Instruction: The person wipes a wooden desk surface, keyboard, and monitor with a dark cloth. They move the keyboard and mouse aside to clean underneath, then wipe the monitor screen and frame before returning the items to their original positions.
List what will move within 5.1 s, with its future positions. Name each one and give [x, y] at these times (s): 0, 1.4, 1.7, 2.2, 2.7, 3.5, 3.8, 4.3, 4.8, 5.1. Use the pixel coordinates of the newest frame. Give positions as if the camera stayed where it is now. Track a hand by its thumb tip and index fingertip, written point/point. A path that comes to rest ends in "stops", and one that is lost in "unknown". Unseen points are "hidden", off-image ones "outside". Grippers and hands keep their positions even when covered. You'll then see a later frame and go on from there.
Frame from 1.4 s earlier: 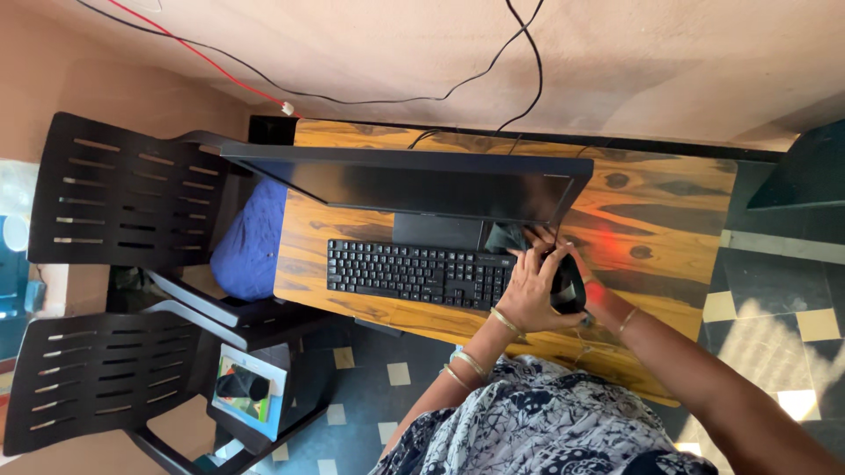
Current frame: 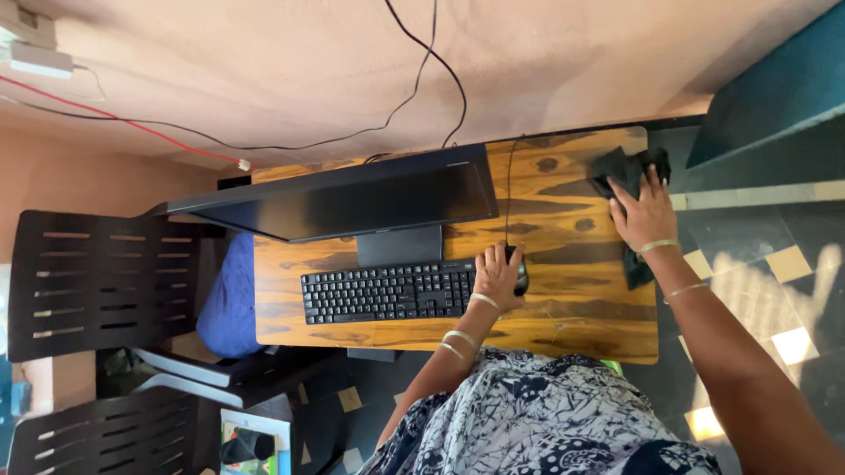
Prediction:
dark cleaning cloth: [629, 182] [520, 339] [346, 346] [535, 325] [557, 317] [559, 307] [554, 309] [551, 312] [629, 319] [572, 299]
left hand: [524, 302]/[519, 242] [406, 395]/[362, 364] [398, 401]/[354, 375] [404, 395]/[363, 366] [428, 393]/[394, 353] [419, 361]/[373, 327] [418, 362]/[370, 329] [421, 361]/[372, 324] [429, 366]/[381, 321] [495, 353]/[449, 319]
right hand: [605, 202]/[603, 177] [515, 371]/[502, 334] [370, 368]/[339, 351] [539, 374]/[517, 328] [554, 357]/[545, 316] [554, 350]/[547, 312] [544, 349]/[540, 304] [541, 353]/[537, 314] [597, 344]/[611, 308] [565, 328]/[555, 301]

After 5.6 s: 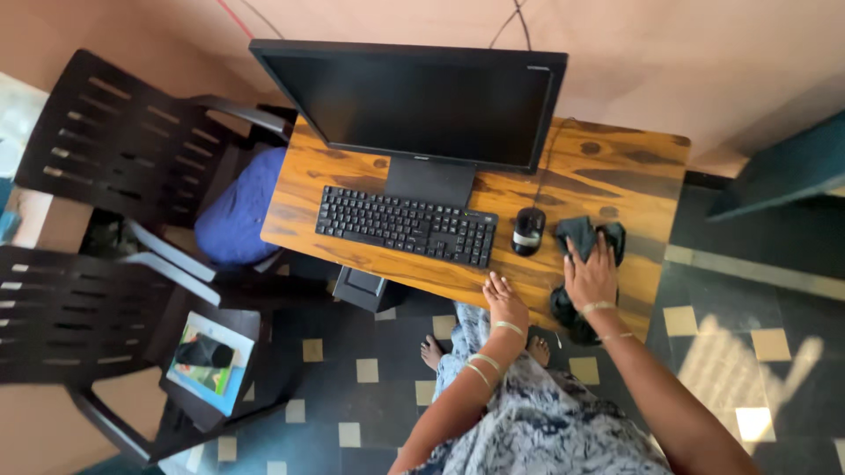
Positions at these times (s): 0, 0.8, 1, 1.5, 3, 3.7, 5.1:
dark cleaning cloth: [589, 245] [596, 234] [651, 156] [589, 294] [333, 258] [373, 237] [389, 229]
left hand: [514, 299]/[500, 272] [501, 290]/[490, 272] [497, 289]/[487, 272] [505, 317]/[485, 277] [356, 301]/[361, 281] [316, 250]/[304, 188] [309, 247]/[318, 187]
right hand: [565, 260]/[569, 238] [581, 242]/[577, 225] [625, 163]/[631, 145] [569, 314]/[570, 288] [340, 267]/[342, 244] [375, 250]/[378, 230] [373, 237]/[390, 225]

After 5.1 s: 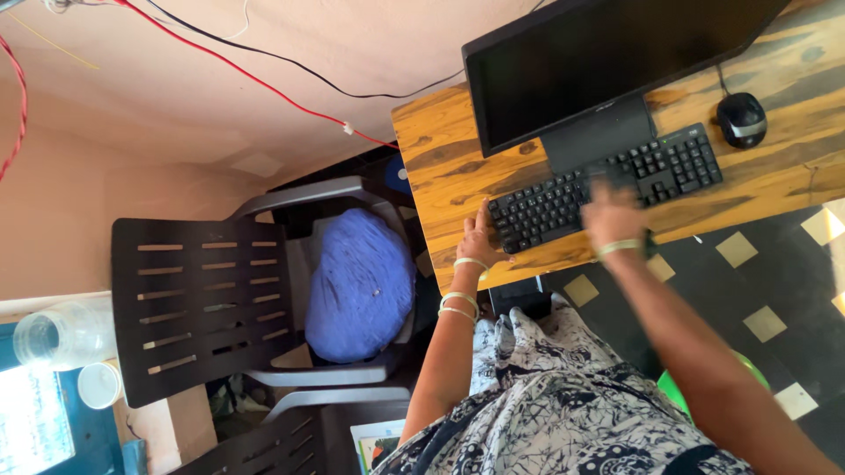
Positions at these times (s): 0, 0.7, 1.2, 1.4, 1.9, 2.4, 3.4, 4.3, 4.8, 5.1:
dark cleaning cloth: [605, 185] [564, 183] [651, 164] [542, 194] [710, 167] [649, 184] [676, 165] [679, 127] [666, 102] [557, 147]
black keyboard: [605, 189] [605, 185] [602, 188] [607, 188] [602, 187] [609, 189] [613, 186] [613, 188] [630, 183] [636, 180]
left hand: [511, 263]/[481, 197] [510, 260]/[481, 194] [510, 261]/[480, 195] [512, 260]/[482, 194] [512, 264]/[482, 197] [514, 259]/[485, 194] [525, 256]/[495, 191] [531, 259]/[492, 194] [543, 258]/[507, 195] [548, 258]/[514, 195]
right hand: [589, 205]/[601, 181] [552, 209]/[562, 196] [635, 167]/[648, 158] [527, 216]/[539, 210] [693, 176]/[709, 163] [649, 166]/[653, 155] [669, 188]/[672, 174] [665, 144]/[668, 122] [656, 109]/[660, 103] [567, 162]/[562, 158]

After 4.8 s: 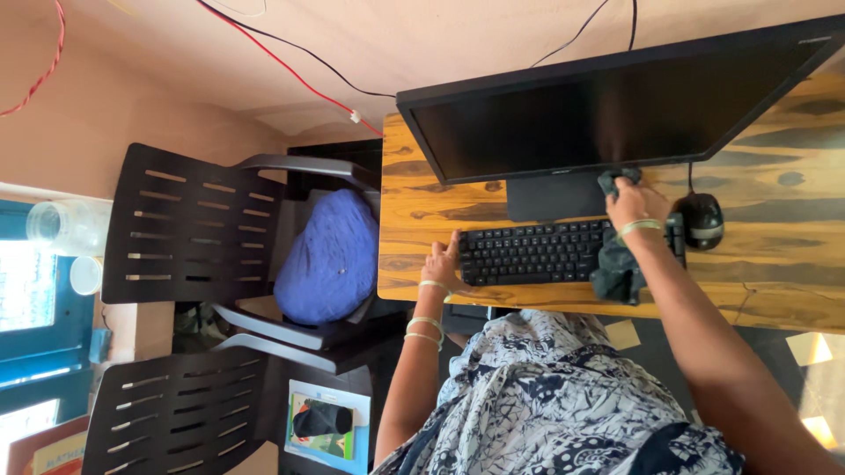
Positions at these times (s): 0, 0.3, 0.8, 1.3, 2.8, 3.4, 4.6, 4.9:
dark cleaning cloth: [617, 191] [510, 199] [512, 190] [500, 213] [409, 198] [471, 236] [492, 222] [486, 194]
left hand: [469, 292]/[455, 226] [473, 294]/[460, 228] [480, 292]/[449, 227] [450, 321]/[400, 302] [448, 374]/[405, 364] [450, 399]/[407, 393] [457, 399]/[415, 389] [461, 393]/[421, 377]
right hand: [605, 195]/[612, 190] [513, 215]/[513, 210] [504, 206]/[510, 199] [494, 224]/[505, 220] [389, 217]/[386, 194] [450, 236]/[470, 209] [514, 236]/[483, 225] [492, 195]/[476, 174]

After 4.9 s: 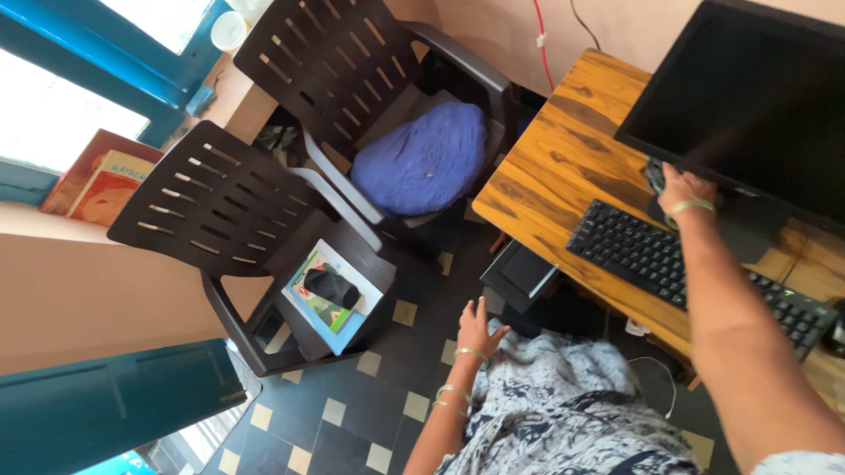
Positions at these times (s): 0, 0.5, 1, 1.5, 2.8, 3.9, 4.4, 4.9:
dark cleaning cloth: [659, 181] [724, 212] [722, 218] [654, 196] [667, 210] [731, 296] [600, 244] [632, 261]
left hand: [507, 332]/[479, 298] [561, 339]/[530, 304] [610, 349]/[578, 310] [623, 349]/[593, 306] [588, 281]/[557, 201] [581, 282]/[562, 201] stops
right hand: [665, 185]/[663, 157] [734, 237]/[715, 214] [713, 233]/[708, 216] [663, 221]/[643, 203] [652, 227]/[643, 221] [714, 317]/[713, 300] [599, 263]/[581, 247] [627, 285]/[618, 272]

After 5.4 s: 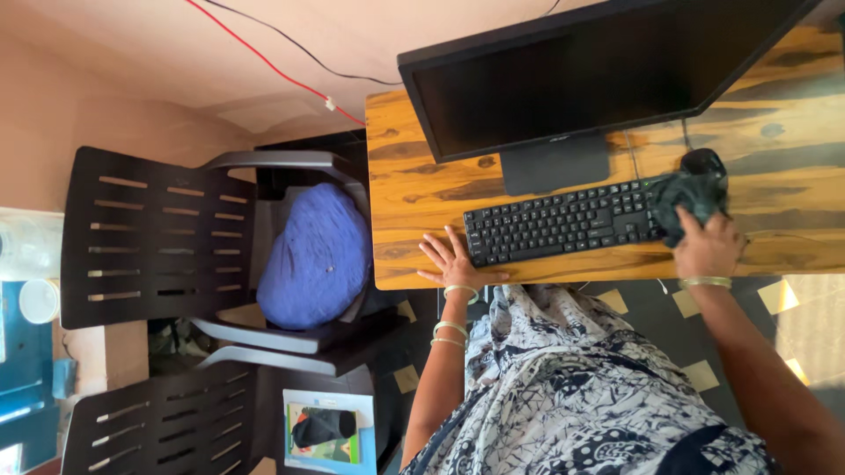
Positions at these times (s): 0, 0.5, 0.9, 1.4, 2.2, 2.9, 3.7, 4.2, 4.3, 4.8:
dark cleaning cloth: [688, 201] [624, 199] [669, 172] [691, 160] [682, 228] [676, 81] [538, 246] [527, 166] [576, 150] [510, 173]
left hand: [509, 279]/[442, 227] [518, 242]/[498, 226] outside unknown
right hand: [676, 234]/[665, 211] [639, 226]/[619, 213] [685, 189]/[671, 172] [693, 184]/[675, 166] [697, 207]/[675, 214] [663, 148]/[658, 127] [548, 234]/[528, 230] [552, 174]/[533, 169] [588, 148]/[578, 137] [508, 147]/[503, 132]

